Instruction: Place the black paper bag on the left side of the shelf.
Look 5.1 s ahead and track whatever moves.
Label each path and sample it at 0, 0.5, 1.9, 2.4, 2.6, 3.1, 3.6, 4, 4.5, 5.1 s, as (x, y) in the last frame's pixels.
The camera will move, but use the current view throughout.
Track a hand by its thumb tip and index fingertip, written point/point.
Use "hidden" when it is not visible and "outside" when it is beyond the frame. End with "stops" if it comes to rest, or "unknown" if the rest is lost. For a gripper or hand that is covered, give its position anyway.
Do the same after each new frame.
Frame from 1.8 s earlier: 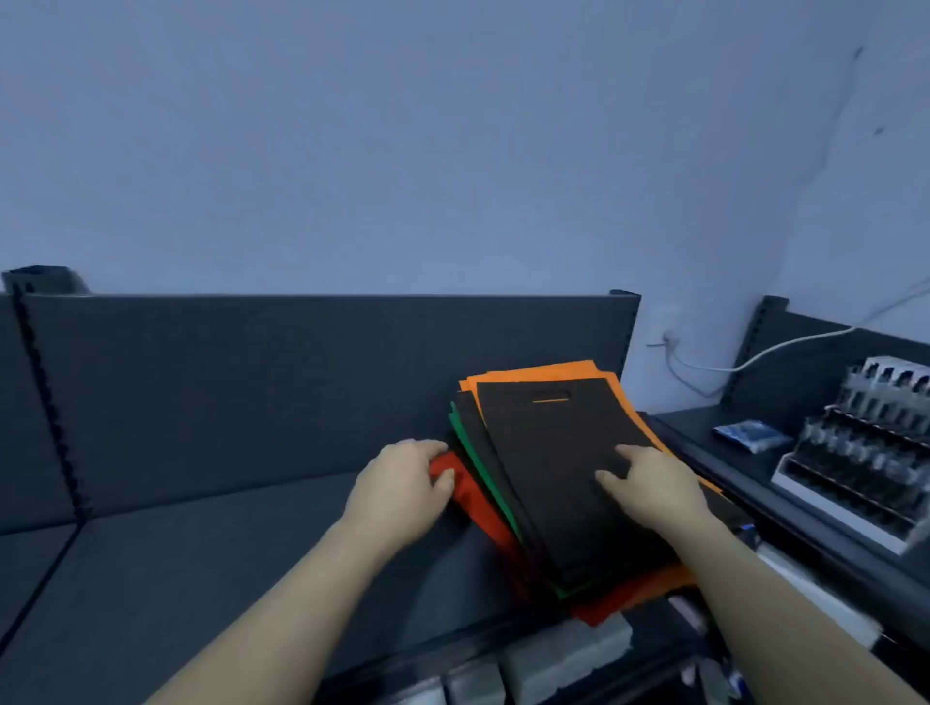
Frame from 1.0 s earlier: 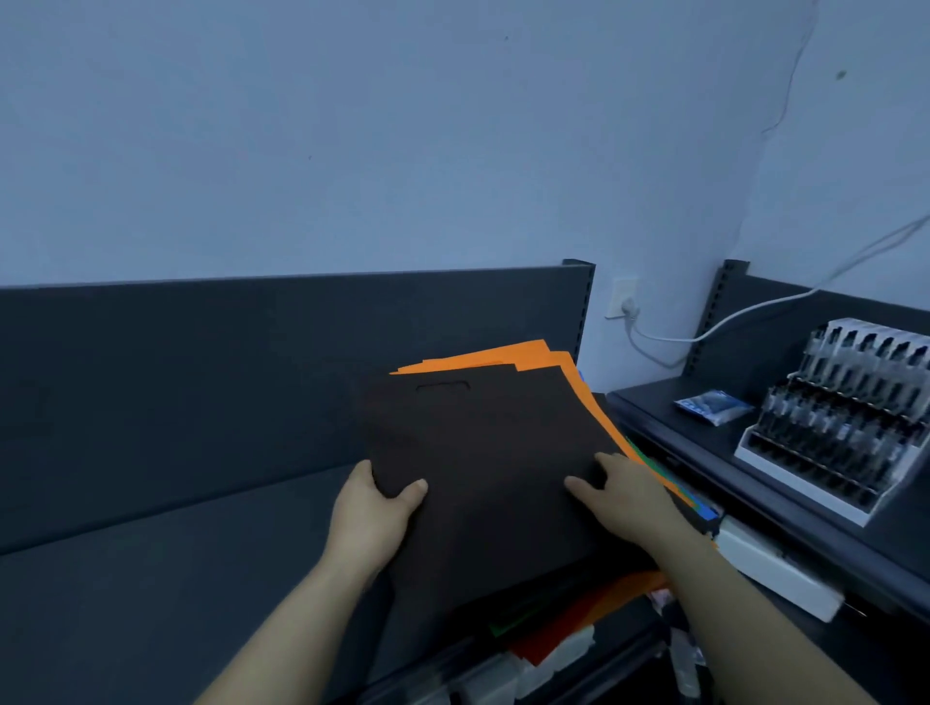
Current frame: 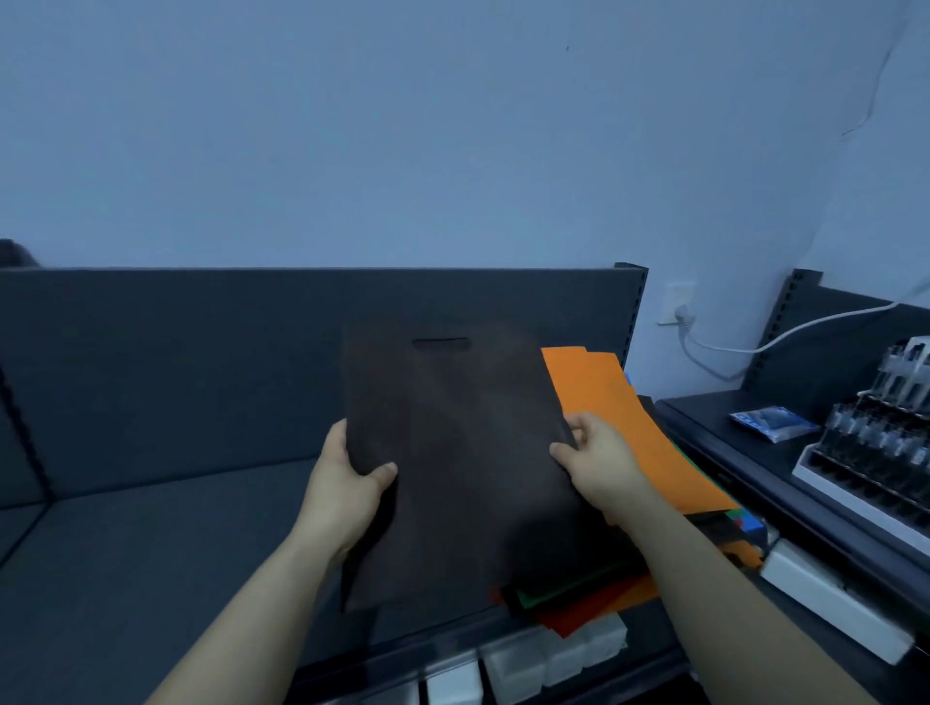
black paper bag: (458, 465) (321, 434) outside outside outside outside outside outside outside hidden
left hand: (395, 461)/(376, 416) (217, 468)/(178, 412) unknown
right hand: (553, 441)/(550, 427) (420, 436)/(414, 414) outside outside outside outside outside outside outside outside

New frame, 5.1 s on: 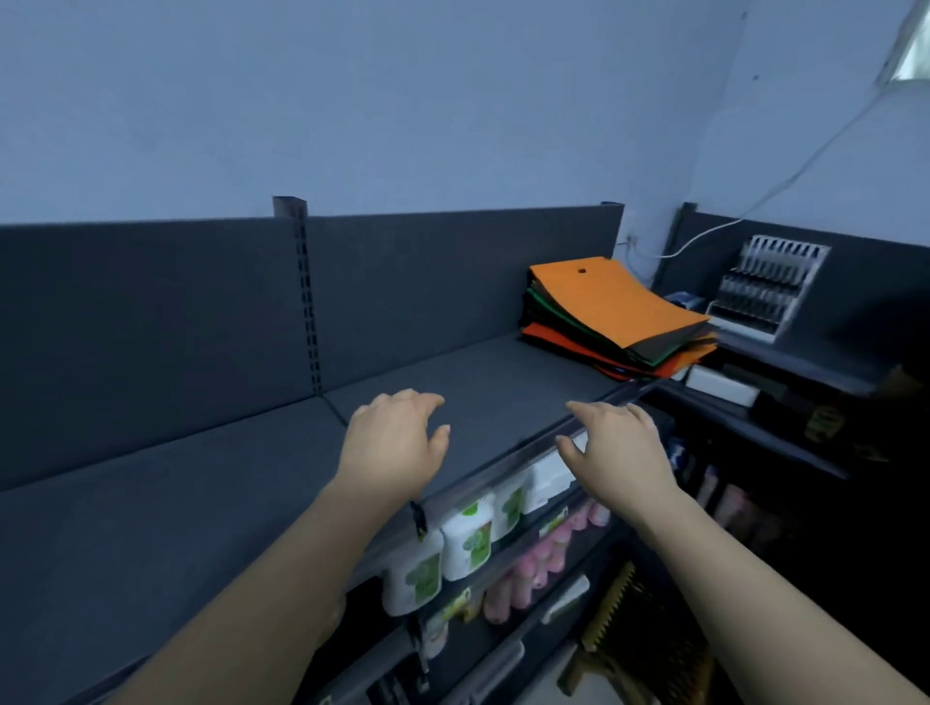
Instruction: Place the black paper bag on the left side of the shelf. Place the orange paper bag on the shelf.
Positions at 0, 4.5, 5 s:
orange paper bags: (613, 299) (559, 316) (407, 394)
left hand: (446, 415)/(442, 383) (520, 320)/(492, 308) (325, 422)/(290, 433)
right hand: (563, 430)/(571, 414) (578, 301)/(574, 295) (445, 357)/(437, 338)

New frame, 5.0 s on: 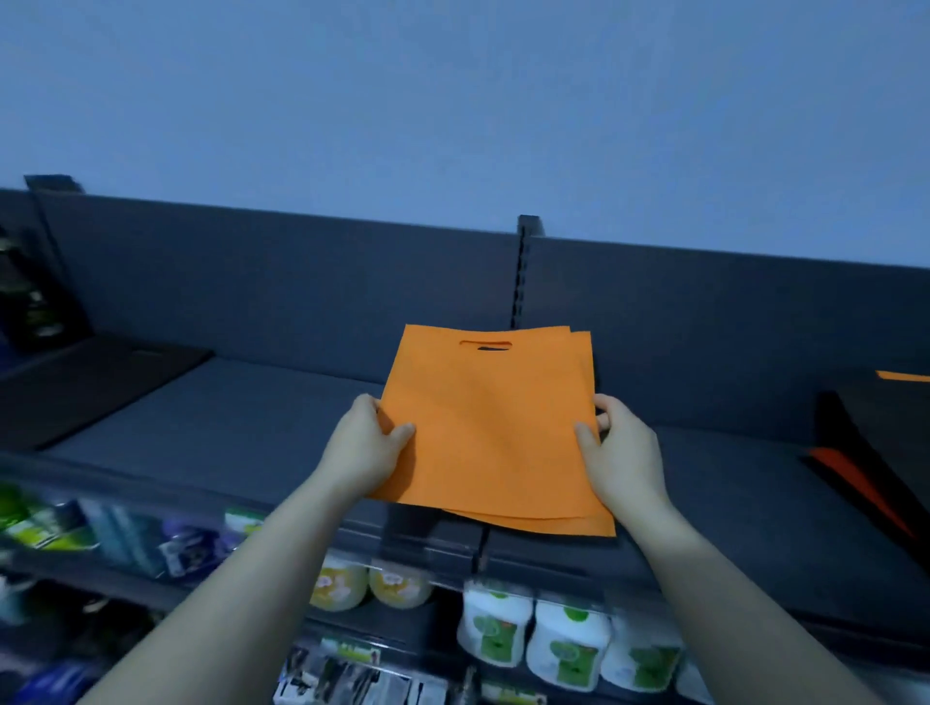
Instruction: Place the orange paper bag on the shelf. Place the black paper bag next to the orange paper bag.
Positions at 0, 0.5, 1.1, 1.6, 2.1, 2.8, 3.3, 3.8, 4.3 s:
orange paper bags: (491, 429) (343, 440) (291, 445) (294, 444) (304, 444) (272, 404) stops
black paper bags: (894, 443) (894, 443) (894, 443) (894, 443) (894, 443) (894, 443) (894, 443) (894, 443) outside
left hand: (410, 416)/(387, 410) (214, 421)/(190, 411) (156, 420)/(138, 414) (135, 414)/(125, 415) (166, 384)/(169, 374) (393, 398)/(405, 377) (667, 450)/(658, 423) (853, 460)/(828, 447) outside/(902, 474)
right hand: (580, 416)/(591, 392) (378, 415)/(387, 399) (295, 418)/(313, 401) (273, 426)/(297, 419) (285, 406)/(317, 390) (504, 453)/(536, 428) (848, 551)/(874, 526) outside outside

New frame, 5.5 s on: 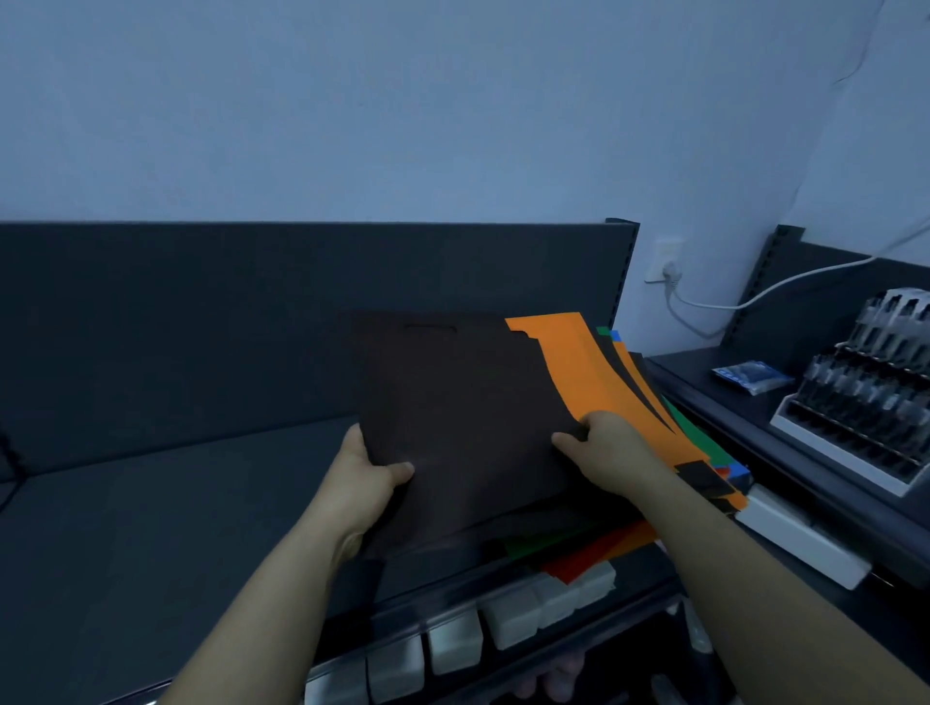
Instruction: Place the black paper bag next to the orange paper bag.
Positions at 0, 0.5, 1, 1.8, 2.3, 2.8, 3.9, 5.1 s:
black paper bags: (462, 429) (406, 447) (270, 464) hidden hidden hidden hidden hidden
left hand: (415, 464)/(393, 417) (343, 493)/(320, 440) (184, 504)/(142, 448) unknown
right hand: (555, 430)/(577, 437) (511, 428)/(519, 424) (398, 426)/(408, 407) outside outside outside unknown

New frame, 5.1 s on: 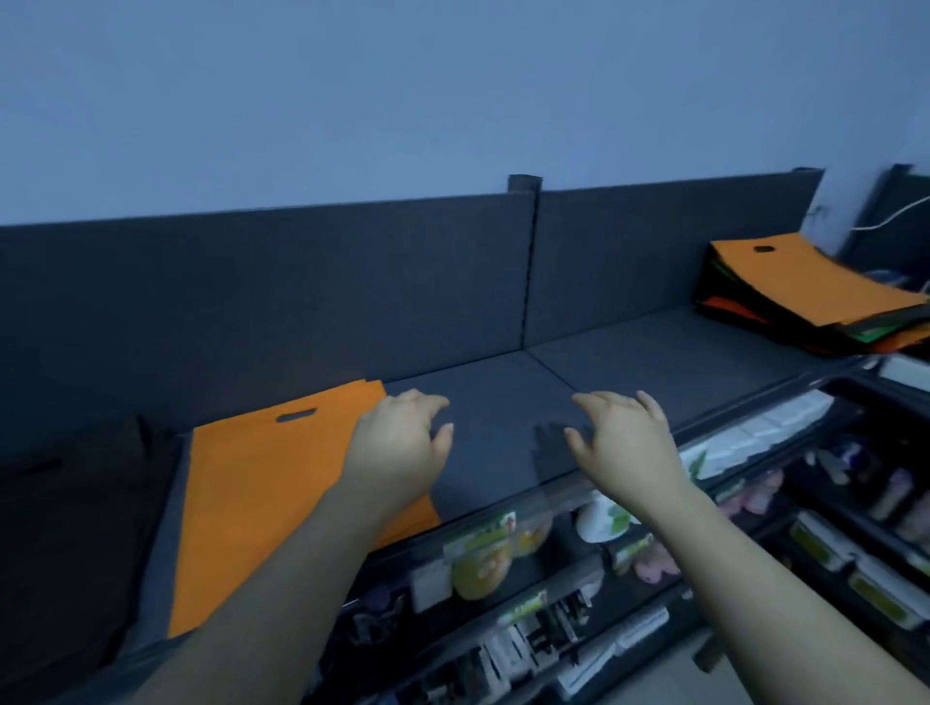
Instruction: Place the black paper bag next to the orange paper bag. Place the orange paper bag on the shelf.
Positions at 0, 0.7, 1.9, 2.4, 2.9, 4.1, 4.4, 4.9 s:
orange paper bags: (806, 278) (806, 278) (819, 283) (792, 297) (785, 305) (694, 312) (631, 331) (507, 402)
left hand: (449, 414)/(444, 388) (691, 338)/(677, 321) (809, 285)/(808, 292) (797, 291)/(774, 287) (809, 292)/(804, 285) (732, 298)/(715, 288) (678, 317)/(658, 309) (549, 388)/(537, 388)
right hand: (572, 425)/(576, 404) (810, 354)/(811, 331) (865, 298)/(858, 302) (880, 290)/(874, 300) (879, 292)/(871, 294) (801, 285)/(795, 283) (742, 295)/(734, 292) (623, 342)/(617, 342)

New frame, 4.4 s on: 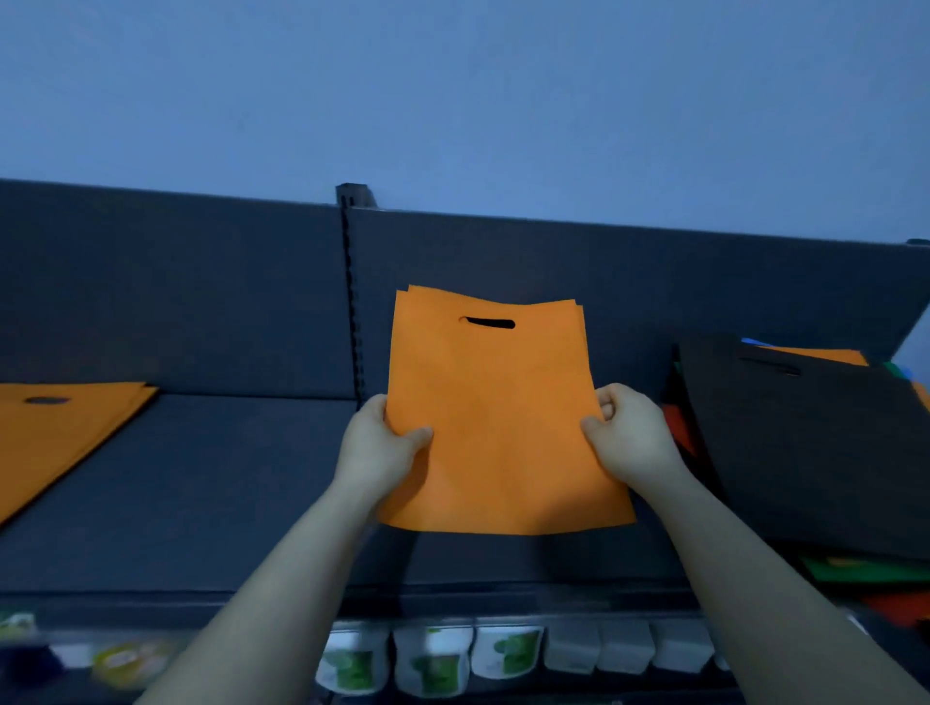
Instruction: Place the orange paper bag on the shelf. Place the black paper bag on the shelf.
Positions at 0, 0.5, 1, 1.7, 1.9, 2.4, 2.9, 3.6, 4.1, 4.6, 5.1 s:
orange paper bags: (497, 417) (283, 458) (116, 471) (80, 477) (96, 477) (50, 470) (50, 470) hidden hidden hidden hidden
left hand: (430, 418)/(413, 399) (113, 464)/(113, 459) outside outside outside outside (238, 437)/(270, 394) (603, 445)/(593, 430) (714, 428)/(687, 441) (714, 444)/(692, 429) (720, 465)/(705, 441)
right hand: (590, 414)/(584, 405) (331, 431)/(322, 427) (134, 441)/(135, 420) outside/(32, 445) outside/(38, 442) (67, 438)/(127, 384) (379, 502)/(432, 448) (802, 516)/(824, 491) (875, 483)/(901, 481) (918, 484)/(929, 505) outside

